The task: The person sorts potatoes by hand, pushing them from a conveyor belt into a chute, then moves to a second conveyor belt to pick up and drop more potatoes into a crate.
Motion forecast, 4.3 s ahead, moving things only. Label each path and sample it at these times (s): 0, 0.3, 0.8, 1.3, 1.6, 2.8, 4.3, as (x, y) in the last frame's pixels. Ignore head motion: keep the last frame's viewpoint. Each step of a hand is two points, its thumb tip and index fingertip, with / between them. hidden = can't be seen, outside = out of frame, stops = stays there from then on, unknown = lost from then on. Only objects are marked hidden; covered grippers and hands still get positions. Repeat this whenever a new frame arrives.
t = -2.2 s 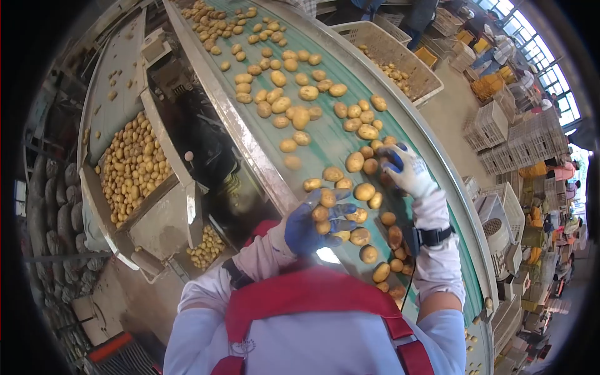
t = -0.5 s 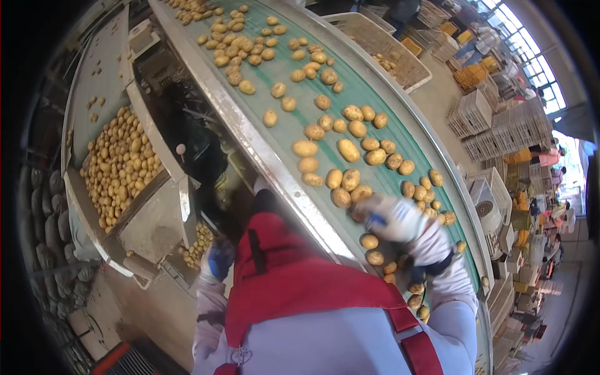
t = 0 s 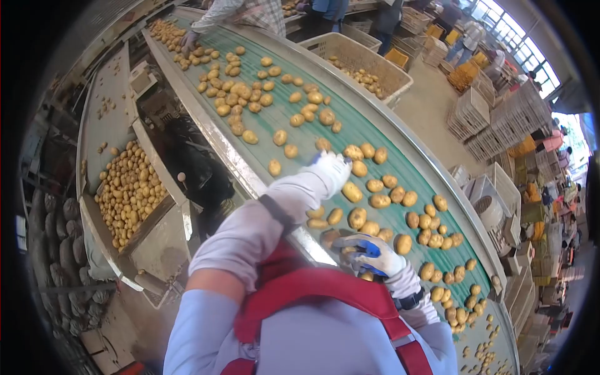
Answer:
handful of small potatoes: hidden hidden hidden (364, 199) (308, 198) hidden hidden
small yellow potato: hidden (400, 205) (377, 197) (351, 188) (335, 183) hidden hidden
left hand: (342, 175)/(346, 163) (355, 215)/(366, 207) (345, 153)/(350, 145) (367, 206)/(371, 197) (300, 181)/(327, 181) (218, 238)/(219, 231) (247, 214)/(251, 193)
right hand: (354, 263)/(343, 246) (415, 194)/(400, 186) (375, 158)/(377, 149) (376, 156)/(375, 143) (339, 196)/(327, 169) (402, 208)/(398, 194) (307, 179)/(296, 169)

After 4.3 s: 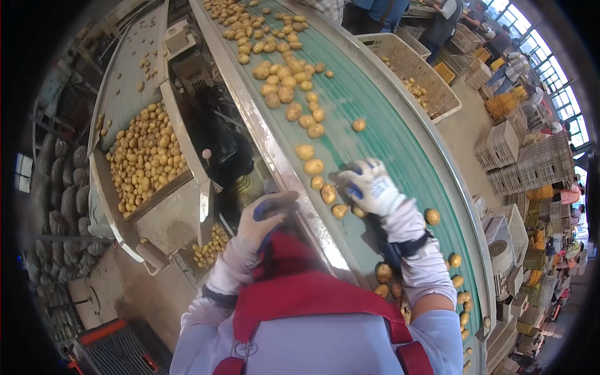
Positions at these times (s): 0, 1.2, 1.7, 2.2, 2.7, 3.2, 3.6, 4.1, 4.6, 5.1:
handful of small potatoes: hidden hidden (320, 222) (341, 208) (361, 196) (224, 251) hidden hidden hidden hidden
small yellow potato: hidden (357, 162) (376, 198) (411, 215) (400, 197) hidden hidden hidden hidden hidden
handful of small potatoes: hidden hidden hidden hidden hidden hidden hidden hidden (443, 218) (365, 233)
left hand: (282, 219)/(289, 196) (306, 159)/(319, 146) (327, 245)/(340, 216) (369, 174)/(374, 157) (362, 177)/(379, 176) (206, 245)/(222, 237) (203, 258)/(213, 256) (309, 197)/(313, 178) (366, 192)/(371, 181) (342, 214)/(362, 210)
right hand: (349, 192)/(340, 178) (373, 130)/(372, 125) (380, 212)/(379, 191) (415, 227)/(409, 205) (406, 211)/(409, 187) (384, 174)/(380, 159) (409, 197)/(410, 185) (418, 202)/(418, 188) (453, 219)/(443, 204) (386, 250)/(386, 218)

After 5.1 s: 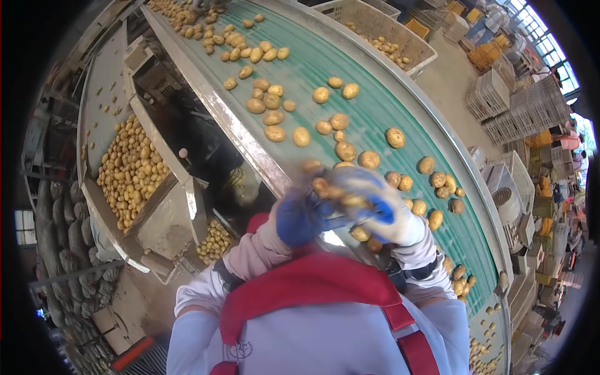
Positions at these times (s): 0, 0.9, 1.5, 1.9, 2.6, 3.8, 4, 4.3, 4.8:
handful of small potatoes: (337, 194) (314, 196) (302, 197) (264, 205) (192, 260) hidden hidden hidden hidden
left hand: (309, 179)/(334, 172) (370, 178)/(371, 172) (287, 182)/(319, 178) (255, 192)/(278, 187) (184, 268)/(188, 265) (325, 163)/(327, 141) (316, 159)/(320, 145) (308, 151)/(313, 136) (313, 151)/(315, 136)
right hand: (361, 209)/(353, 174) (397, 189)/(397, 179) (366, 199)/(361, 179) (280, 220)/(271, 190) (273, 226)/(254, 203) (303, 100)/(297, 85) (288, 102)/(282, 90) (312, 122)/(305, 110) (357, 119)/(359, 105)

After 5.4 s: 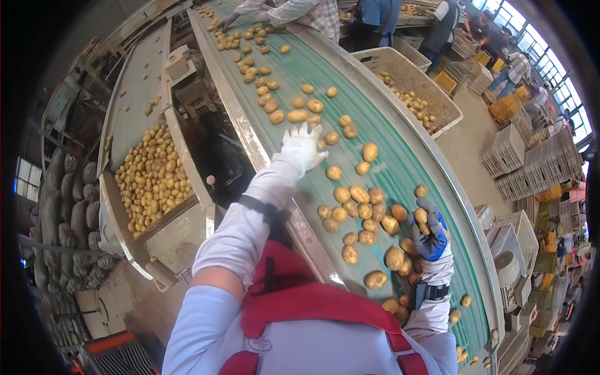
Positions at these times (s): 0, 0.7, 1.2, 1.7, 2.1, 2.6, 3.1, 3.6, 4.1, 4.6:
handful of small potatoes: (422, 220) (320, 220) (300, 180) (291, 179) (292, 180) (292, 234) (216, 291) hidden hidden hidden
oval yellow potato: hidden hidden (230, 93) (230, 93) (230, 93) (230, 93) (230, 93) (230, 93) (225, 208) (234, 284)
left hand: (329, 159)/(325, 133) (315, 219)/(321, 201) (311, 179)/(310, 166) (305, 178)/(304, 161) (307, 179)/(306, 166) (283, 217)/(300, 206) (207, 280)/(208, 274) (247, 273)/(245, 267) (257, 243)/(264, 226) (225, 273)/(237, 268)
right hand: (426, 222)/(416, 206) (350, 219)/(346, 193) (340, 189)/(336, 169) (312, 162)/(309, 151) (283, 141)/(277, 132) (292, 227)/(284, 200) (323, 256)/(312, 231) (316, 172)/(312, 153) (333, 204)/(325, 194) (310, 266)/(298, 245)

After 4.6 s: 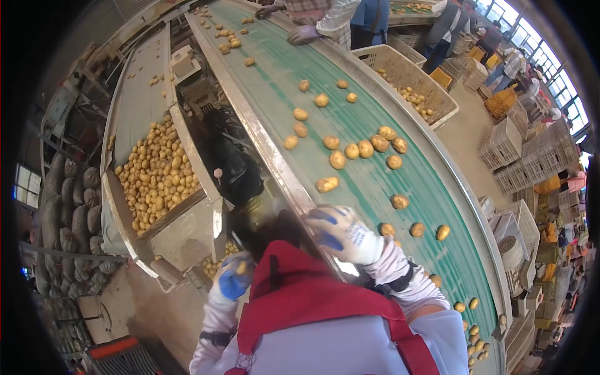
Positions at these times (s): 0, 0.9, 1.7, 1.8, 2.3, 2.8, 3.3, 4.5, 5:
small round potato: (352, 97) (374, 115) (239, 270) (230, 284) hidden hidden hidden hidden hidden
left hand: (232, 262)/(244, 257) (229, 260)/(230, 256) (228, 253)/(247, 244) (220, 270)/(235, 262) (206, 287)/(206, 287) (160, 204)/(151, 198) (174, 164)/(171, 156) (151, 186)/(149, 176) (175, 169)/(175, 167)
right hand: (320, 247)/(307, 224) (381, 124)/(380, 118) (269, 256)/(246, 242) (287, 246)/(266, 229) (290, 240)/(274, 225) (284, 234)/(269, 211) (272, 224)/(262, 201) (238, 182)/(227, 169) (236, 180)/(230, 168)

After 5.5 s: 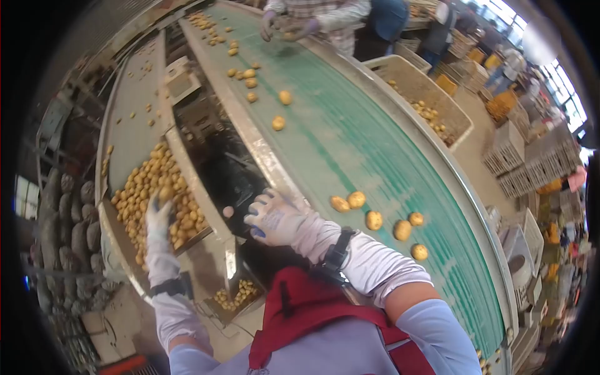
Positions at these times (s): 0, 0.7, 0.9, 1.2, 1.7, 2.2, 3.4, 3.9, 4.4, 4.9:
large oblong yellow potato: hidden hidden hidden hidden hidden hidden hidden hidden (122, 201) (139, 195)
left hand: (174, 203)/(165, 188) (168, 233)/(156, 227) (160, 240)/(153, 235) (160, 240)/(154, 235) (161, 241)/(155, 235) (131, 260)/(121, 251) (131, 267)/(122, 257) stops
right hand: (256, 234)/(252, 222) (260, 198)/(254, 176) (259, 197)/(254, 176) (261, 195)/(256, 176) (266, 189)/(259, 165) (286, 202)/(288, 169) (145, 213)/(143, 189) (141, 206)/(137, 194) (127, 210)/(120, 195) (144, 205)/(135, 189)

